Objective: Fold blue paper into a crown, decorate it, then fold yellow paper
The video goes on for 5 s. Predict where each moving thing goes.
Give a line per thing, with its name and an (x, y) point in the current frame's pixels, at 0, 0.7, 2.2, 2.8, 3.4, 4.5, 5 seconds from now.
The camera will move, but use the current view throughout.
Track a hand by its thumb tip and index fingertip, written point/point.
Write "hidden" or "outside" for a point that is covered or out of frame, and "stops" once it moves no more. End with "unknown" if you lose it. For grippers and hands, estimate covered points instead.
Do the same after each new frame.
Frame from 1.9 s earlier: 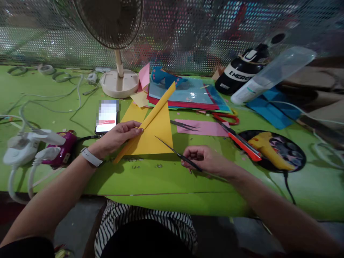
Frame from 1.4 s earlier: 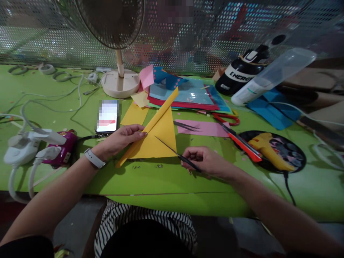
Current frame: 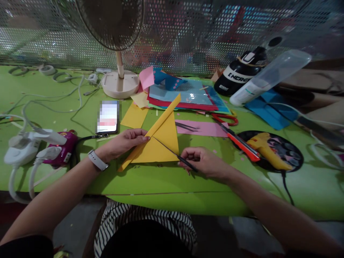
folded yellow paper sheet: (159, 138) (158, 139) (159, 156) stops
black scissors: (177, 156) (177, 156) (190, 131) stops
left hand: (151, 140)/(151, 142) (151, 141)/(151, 142) (156, 149)/(155, 151) (157, 150)/(159, 146) (156, 144)/(158, 144) (157, 148)/(158, 145) (155, 153)/(158, 150)
right hand: (175, 168)/(182, 166) (175, 168)/(182, 166) (180, 156)/(166, 159) (171, 159)/(166, 157) (164, 154)/(165, 152) (166, 154)/(165, 149) (165, 152)/(167, 146)

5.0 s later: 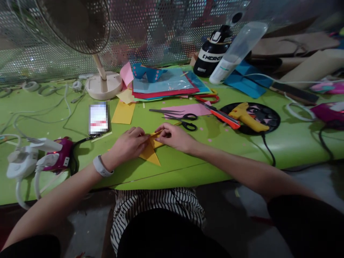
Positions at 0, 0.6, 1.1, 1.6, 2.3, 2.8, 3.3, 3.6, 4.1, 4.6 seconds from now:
folded yellow paper sheet: (151, 145) (151, 145) (151, 145) (152, 142) (152, 140) (152, 140) (154, 139) (155, 139) stops
left hand: (146, 143)/(150, 139) (142, 146)/(146, 144) (142, 147)/(146, 145) (150, 157)/(153, 145) (151, 158)/(152, 146) (152, 157)/(154, 143) (155, 166)/(157, 147) stops
right hand: (156, 140)/(157, 134) (156, 140)/(156, 135) (156, 138)/(155, 135) (156, 139)/(155, 136) (157, 162)/(157, 138) (158, 169)/(155, 142) (158, 170)/(154, 143) (161, 168)/(155, 143) (158, 145)/(169, 147) (160, 147)/(169, 148)

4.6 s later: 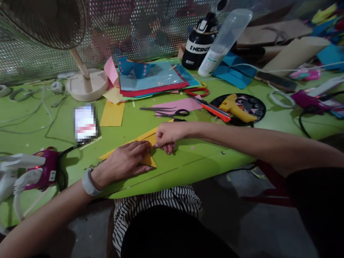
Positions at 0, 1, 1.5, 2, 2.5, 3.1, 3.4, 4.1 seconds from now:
folded yellow paper sheet: (150, 140) (151, 144) (151, 144) (146, 148) (145, 147) (143, 147) (141, 146) (139, 145)
left hand: (153, 170)/(152, 151) (157, 150)/(146, 157) (155, 151)/(146, 160) (138, 146)/(138, 138) (140, 158)/(141, 139) (137, 156)/(142, 140) (134, 156)/(141, 140) (136, 162)/(145, 156)
right hand: (154, 148)/(164, 149) (155, 147)/(164, 146) (155, 147)/(165, 146) (156, 153)/(167, 150) (151, 163)/(163, 161) (144, 156)/(148, 157) (141, 151)/(148, 152) (144, 147)/(146, 146)

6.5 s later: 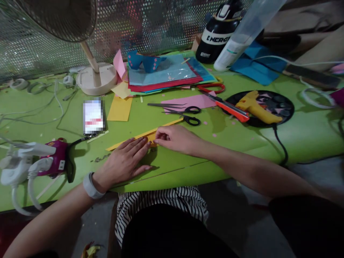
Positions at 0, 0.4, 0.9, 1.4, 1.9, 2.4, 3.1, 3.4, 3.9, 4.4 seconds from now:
folded yellow paper sheet: (150, 138) (150, 138) (150, 139) (149, 139) (146, 141) (141, 142) (142, 143) (143, 142) (144, 141) (139, 144)
left hand: (152, 170)/(151, 144) (151, 169)/(153, 144) (152, 171)/(151, 146) (154, 174)/(151, 147) (149, 178)/(148, 149) (141, 179)/(140, 153) (140, 180)/(140, 152) (139, 150)/(132, 155) (152, 151)/(136, 162) (135, 159)/(120, 173)
right hand: (156, 141)/(156, 142) (155, 141)/(156, 142) (155, 142)/(156, 142) (153, 147)/(157, 142) (153, 149)/(157, 143) (143, 150)/(154, 142) (151, 149)/(158, 146) (153, 148)/(157, 145) stops

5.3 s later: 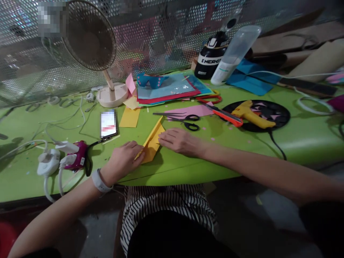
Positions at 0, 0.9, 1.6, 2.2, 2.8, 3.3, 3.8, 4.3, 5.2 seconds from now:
folded yellow paper sheet: (151, 145) (157, 143) (157, 144) (156, 144) (156, 142) (155, 143) (155, 142) (156, 142) (158, 140)
left hand: (144, 152)/(142, 151) (153, 150)/(157, 146) (154, 145)/(156, 143) (153, 146)/(154, 142) (150, 143)/(154, 142) (151, 144)/(153, 140) (148, 142)/(154, 141) (152, 144)/(156, 136) (156, 145)/(158, 137)
right hand: (166, 142)/(158, 143) (162, 139)/(163, 138) (160, 138)/(163, 139) (161, 135)/(165, 137) (162, 133)/(163, 134) (159, 136)/(162, 136) (160, 132)/(160, 134) (161, 134)/(164, 136) (164, 132)/(165, 134)

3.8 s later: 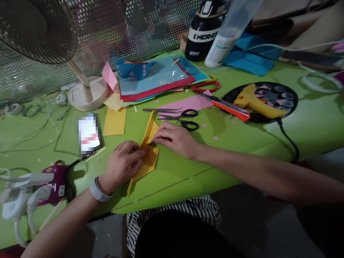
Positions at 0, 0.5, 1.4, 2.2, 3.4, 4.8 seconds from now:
folded yellow paper sheet: (149, 153) (150, 153) (152, 149) stops
left hand: (141, 156)/(147, 152) (146, 157)/(149, 146) (150, 156)/(151, 145) (150, 156)/(151, 146) (153, 156)/(152, 145) (151, 157)/(152, 147)
right hand: (153, 141)/(153, 141) (154, 141)/(158, 142) (158, 138)/(160, 140) (160, 135)/(159, 136) (160, 162)/(158, 138) (157, 147)/(168, 141)

